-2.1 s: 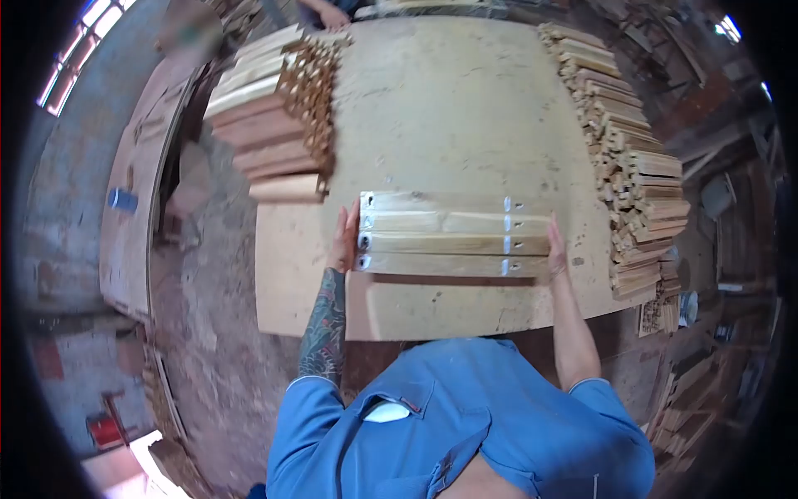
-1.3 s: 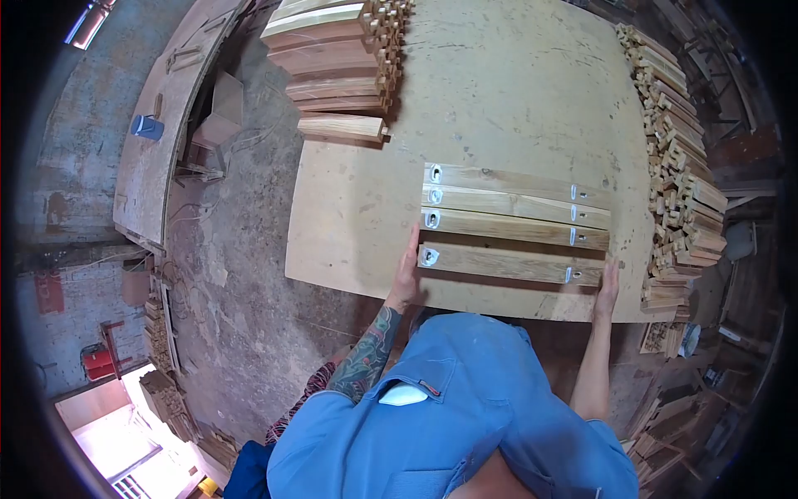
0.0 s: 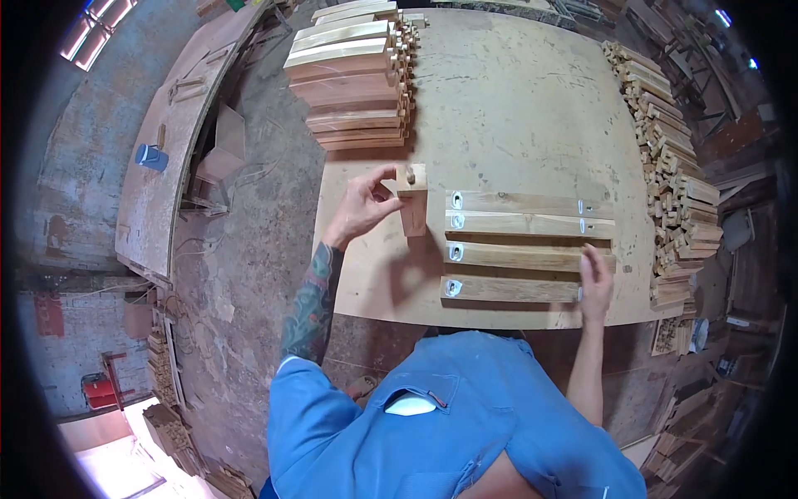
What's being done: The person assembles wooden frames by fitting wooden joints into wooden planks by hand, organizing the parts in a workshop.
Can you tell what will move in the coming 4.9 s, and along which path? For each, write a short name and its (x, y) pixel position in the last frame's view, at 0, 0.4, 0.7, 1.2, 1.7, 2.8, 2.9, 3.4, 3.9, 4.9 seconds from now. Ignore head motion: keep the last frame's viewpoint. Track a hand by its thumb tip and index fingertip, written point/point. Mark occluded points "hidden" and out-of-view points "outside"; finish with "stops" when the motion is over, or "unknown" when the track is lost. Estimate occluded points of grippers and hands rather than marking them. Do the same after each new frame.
thick wooden rail with tenons: (413, 197) (432, 212) (464, 256) (480, 244) (464, 242) (452, 249) (463, 250) stops
pair of thin wooden slats: hidden hidden hidden hidden hidden hidden hidden (677, 303) (670, 327) (654, 289)
left hand: (405, 203)/(401, 169) (380, 236)/(369, 209) (429, 292)/(408, 270) (424, 281)/(410, 261) (447, 274)/(437, 236) (443, 276)/(431, 259) (452, 288)/(441, 276) (624, 307)/(625, 298) (649, 321)/(650, 311) (647, 305)/(636, 297)
right hand: (583, 262)/(587, 248) (444, 289)/(445, 248) (452, 275)/(456, 244) (483, 252)/(479, 228) (458, 265)/(462, 240) (518, 269)/(537, 231) (579, 271)/(592, 251) (660, 300)/(665, 309) (658, 347)/(661, 340) (679, 293)/(685, 268)

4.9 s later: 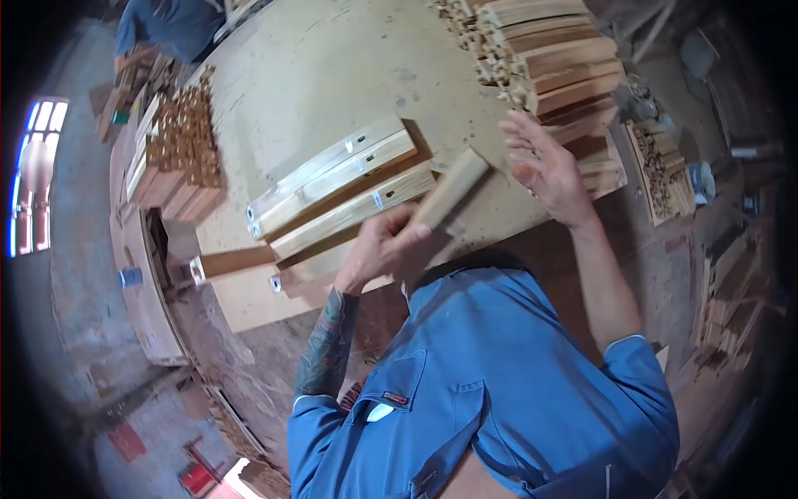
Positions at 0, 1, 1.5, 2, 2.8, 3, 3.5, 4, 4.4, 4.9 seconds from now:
long wooden plank with mortises: (330, 264) (330, 264) (339, 288) (230, 216) (248, 229) (260, 221) (291, 204) (267, 242) (161, 331) (217, 187)
long wooden plank with mortises: (352, 213) (352, 213) (352, 213) (352, 213) (352, 213) (352, 213) (352, 213) (304, 207) (246, 200) (267, 82)
thick wooden rail with tenons: (233, 262) (233, 262) (233, 262) (233, 262) (233, 262) (233, 262) (233, 262) (201, 277) (166, 295) (177, 163)
pair of thin wooden slats: (449, 197) (369, 185) (372, 197) (372, 197) (372, 197) (372, 197) (372, 197) (400, 249) (229, 242) (285, 108)
left hand: (430, 231)/(430, 220) (372, 228)/(347, 198) (322, 312)/(318, 296) (157, 324)/(140, 316) (173, 228)/(192, 241) (170, 225)/(191, 241) (162, 236)/(183, 236) (228, 315)/(252, 282) (204, 349)/(224, 326) (236, 173)/(262, 163)
right hand: (495, 185)/(489, 139) (399, 195)/(384, 173) (339, 269)/(354, 268) (244, 278)/(205, 218) (249, 252)/(214, 215) (192, 204)/(172, 148) (420, 85)/(418, 72) (376, 212)/(367, 202) (273, 217)/(259, 215) (326, 98)/(305, 94)

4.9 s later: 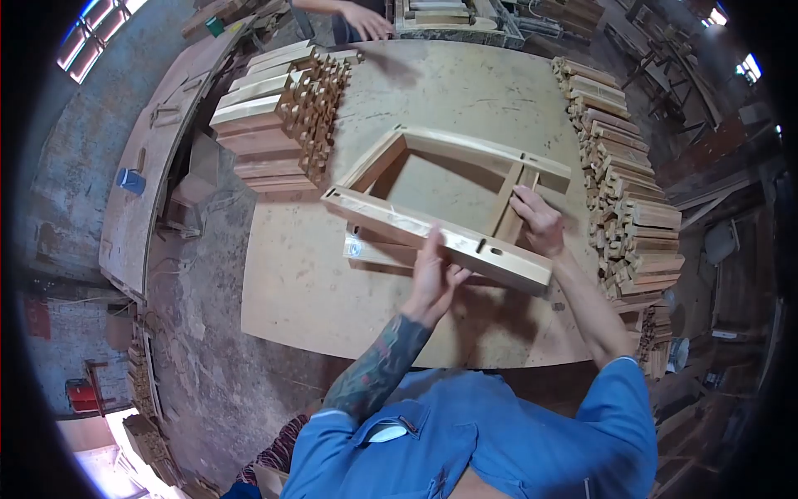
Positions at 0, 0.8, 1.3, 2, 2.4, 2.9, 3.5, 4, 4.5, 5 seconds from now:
long wooden plank with mortises: (436, 240) (458, 118) (473, 52) hidden hidden hidden hidden hidden hidden hidden
long wooden plank with mortises: (480, 152) (520, 86) (532, 49) hidden hidden hidden hidden hidden hidden hidden
long wooden plank with mortises: (399, 254) (399, 254) (402, 258) (419, 270) (432, 279) (444, 291) stops
long wooden plank with mortises: (436, 237) (436, 237) (443, 245) (432, 263) stops
thick wooden rail with tenons: (370, 162) (463, 45) (506, 8) hidden hidden hidden hidden hidden hidden hidden
pair of thin wooden slats: (511, 206) (496, 117) (508, 64) hidden hidden hidden hidden hidden hidden hidden
pair of thin wooden slats: hidden (615, 337) (610, 325) (611, 324) (609, 322) (591, 357) (550, 295) (523, 246) (520, 239) (514, 255)
left hand: (430, 224)/(449, 228) (453, 131)/(446, 138) (456, 290)/(464, 238) unknown
right hand: (525, 210)/(515, 197) (593, 355)/(600, 352) (615, 326)/(614, 327) (617, 317)/(612, 321) (619, 321)/(612, 322) (585, 361)/(588, 355) (530, 323)/(525, 305) (517, 270)/(515, 253) (517, 260)/(515, 245) (518, 258)/(517, 245)

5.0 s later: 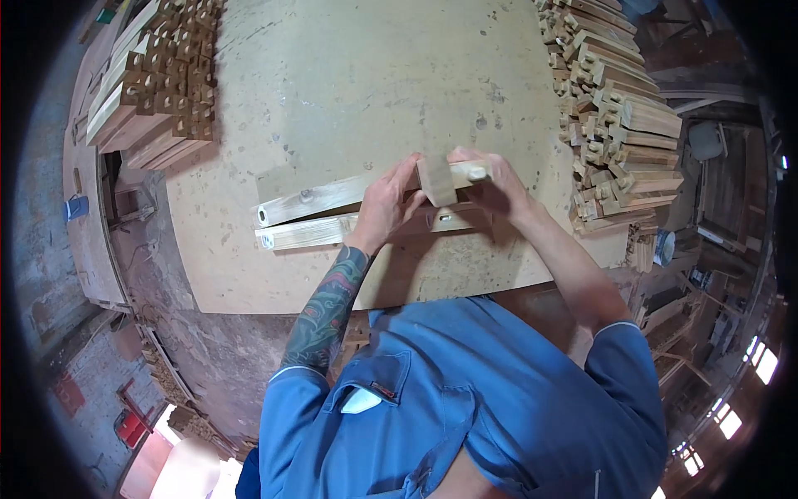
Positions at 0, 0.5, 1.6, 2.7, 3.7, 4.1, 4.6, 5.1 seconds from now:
long wooden plank with mortises: (355, 230) (372, 221) (373, 277) (386, 267) stops
thick wooden rail with tenons: hidden hidden hidden (214, 183) (187, 283) (190, 243) (210, 246) (207, 240)
left hand: (424, 194)/(421, 157) (376, 245)/(361, 221) (235, 182)/(201, 142) (232, 147)/(228, 113) (247, 297)/(211, 236) (237, 281)/(195, 242) (246, 243)/(229, 214) (247, 241)/(229, 215)
right hand: (454, 179)/(450, 163) (471, 225)/(475, 192) (357, 300)/(365, 270) (314, 287)/(316, 253) (254, 262)/(252, 218) (238, 255)/(239, 217) (253, 239)/(245, 223) (250, 248)/(244, 214)

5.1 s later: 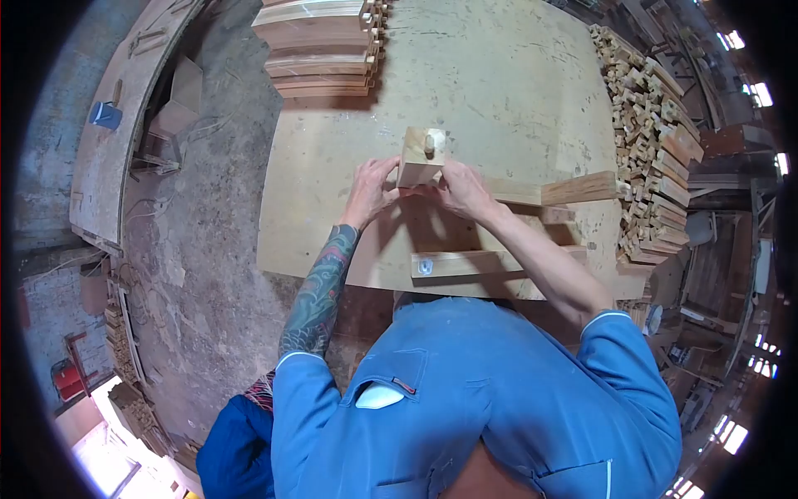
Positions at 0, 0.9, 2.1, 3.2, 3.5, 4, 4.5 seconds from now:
long wooden plank with mortises: (496, 262) (497, 240) (502, 149) (518, 241) (487, 238) (508, 31) (508, 31)
long wooden plank with mortises: (505, 191) (505, 191) (505, 191) (502, 194) (520, 148) (556, 28) (556, 28)
pair of thin wooden slats: (581, 190) (581, 190) hidden (573, 219) (556, 218) (555, 52) (555, 52)
thick wooden rail with tenons: (421, 157) (427, 169) (427, 169) (407, 196) (425, 130) outside outside
left hand: (405, 193)/(398, 160) (532, 257)/(516, 224) (465, 79)/(449, 96) (503, 255)/(466, 211) (458, 197)/(444, 167) (494, 236)/(487, 219) (554, 239)/(548, 220)
right hand: (425, 193)/(432, 161) (563, 274)/(550, 234) (617, 182)/(614, 136) (631, 260)/(630, 227) (558, 286)/(576, 269) (538, 134)/(551, 125) (620, 286)/(619, 284)

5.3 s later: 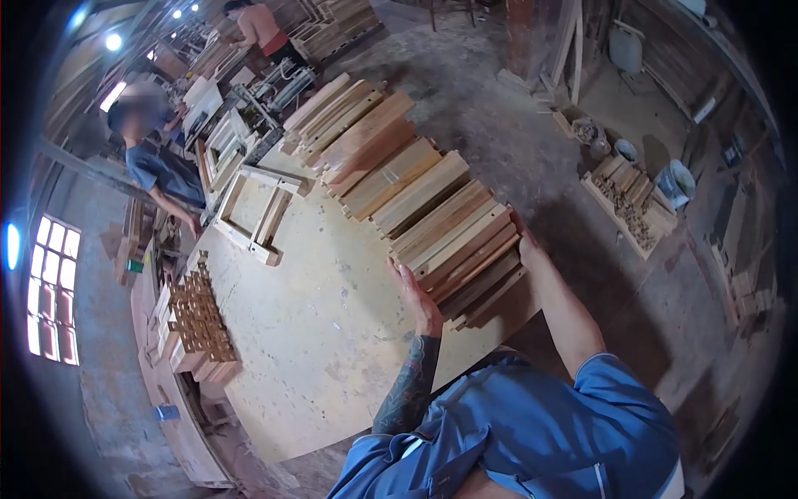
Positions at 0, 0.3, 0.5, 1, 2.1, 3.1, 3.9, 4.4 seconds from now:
left hand: (398, 270)/(385, 260) (359, 275)/(350, 257) (291, 199)/(285, 192) (304, 153)/(309, 156) (319, 196)/(332, 193) (344, 261)/(350, 249) (424, 337)/(417, 318) (452, 335)/(428, 326)
right hand: (514, 206)/(499, 209) (516, 140)/(501, 146) (451, 82)/(439, 89) (388, 95)/(378, 100) (396, 114)/(386, 116) (479, 148)/(462, 153) (536, 230)/(522, 230) (536, 252)/(527, 248)

